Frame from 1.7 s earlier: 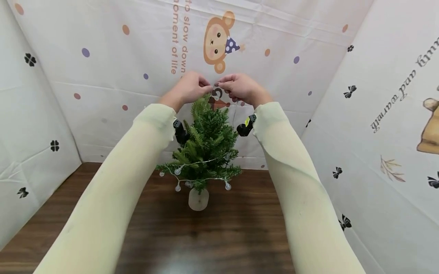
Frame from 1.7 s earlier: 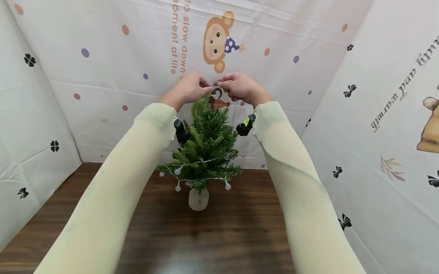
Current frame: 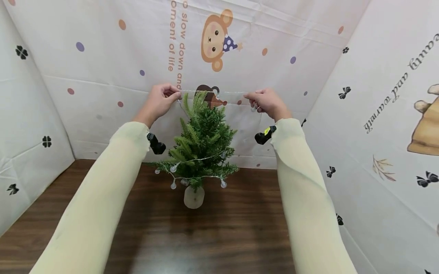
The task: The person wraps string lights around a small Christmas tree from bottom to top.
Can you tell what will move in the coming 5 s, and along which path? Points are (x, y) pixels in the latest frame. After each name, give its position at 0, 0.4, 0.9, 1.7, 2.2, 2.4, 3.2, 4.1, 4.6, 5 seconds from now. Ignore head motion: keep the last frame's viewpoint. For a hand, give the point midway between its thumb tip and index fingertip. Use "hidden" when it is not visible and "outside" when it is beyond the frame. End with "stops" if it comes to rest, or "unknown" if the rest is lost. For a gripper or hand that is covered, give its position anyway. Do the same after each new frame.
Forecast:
left hand: (181, 92) (169, 89) (149, 92) (135, 110) (134, 128) (136, 132) (162, 142) (174, 145) (176, 138) (182, 149)
right hand: (248, 99) (246, 81) (227, 63) (230, 88) (240, 112) (244, 115) (288, 127) (303, 116) (303, 107) (306, 107)

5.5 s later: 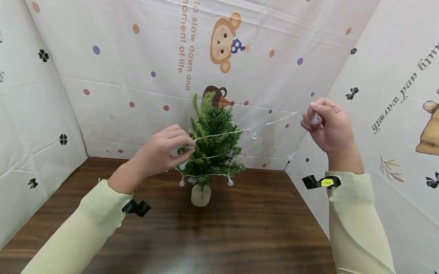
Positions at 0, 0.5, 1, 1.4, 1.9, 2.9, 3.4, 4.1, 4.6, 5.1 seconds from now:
string lights with clear globe bulbs: (209, 157) (210, 157) (212, 157) (220, 147) (224, 154) (227, 153) (227, 153) (219, 155) (218, 155) (215, 156)
left hand: (194, 150) (205, 147) (226, 135) (258, 107) (267, 107) (263, 106) (264, 107) (265, 98) (259, 95) (254, 86)
right hand: (318, 111) (297, 113) (288, 113) (278, 103) (276, 101) (275, 103) (262, 95) (261, 86) (260, 96) (268, 94)

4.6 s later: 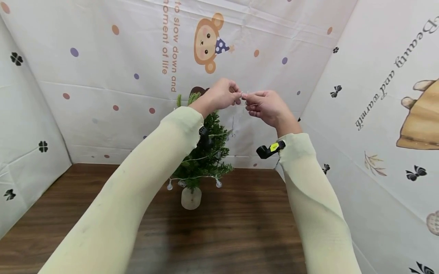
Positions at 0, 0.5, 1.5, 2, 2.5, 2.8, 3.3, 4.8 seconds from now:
left hand: (243, 95) (239, 86) (187, 78) (169, 82) (176, 74) (175, 84) (165, 97) (165, 79)
right hand: (244, 96) (253, 94) (228, 105) (218, 105) (220, 105) (220, 108) (219, 109) (192, 90)

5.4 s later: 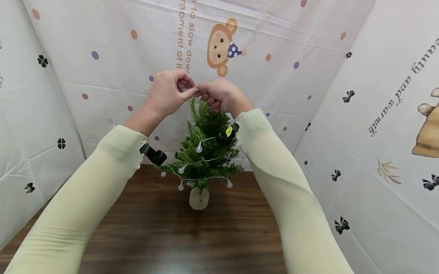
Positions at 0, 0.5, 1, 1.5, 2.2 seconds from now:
left hand: (196, 86) (199, 84) (204, 89) (207, 91) unknown
right hand: (195, 90) (202, 88) (201, 90) (214, 101) unknown

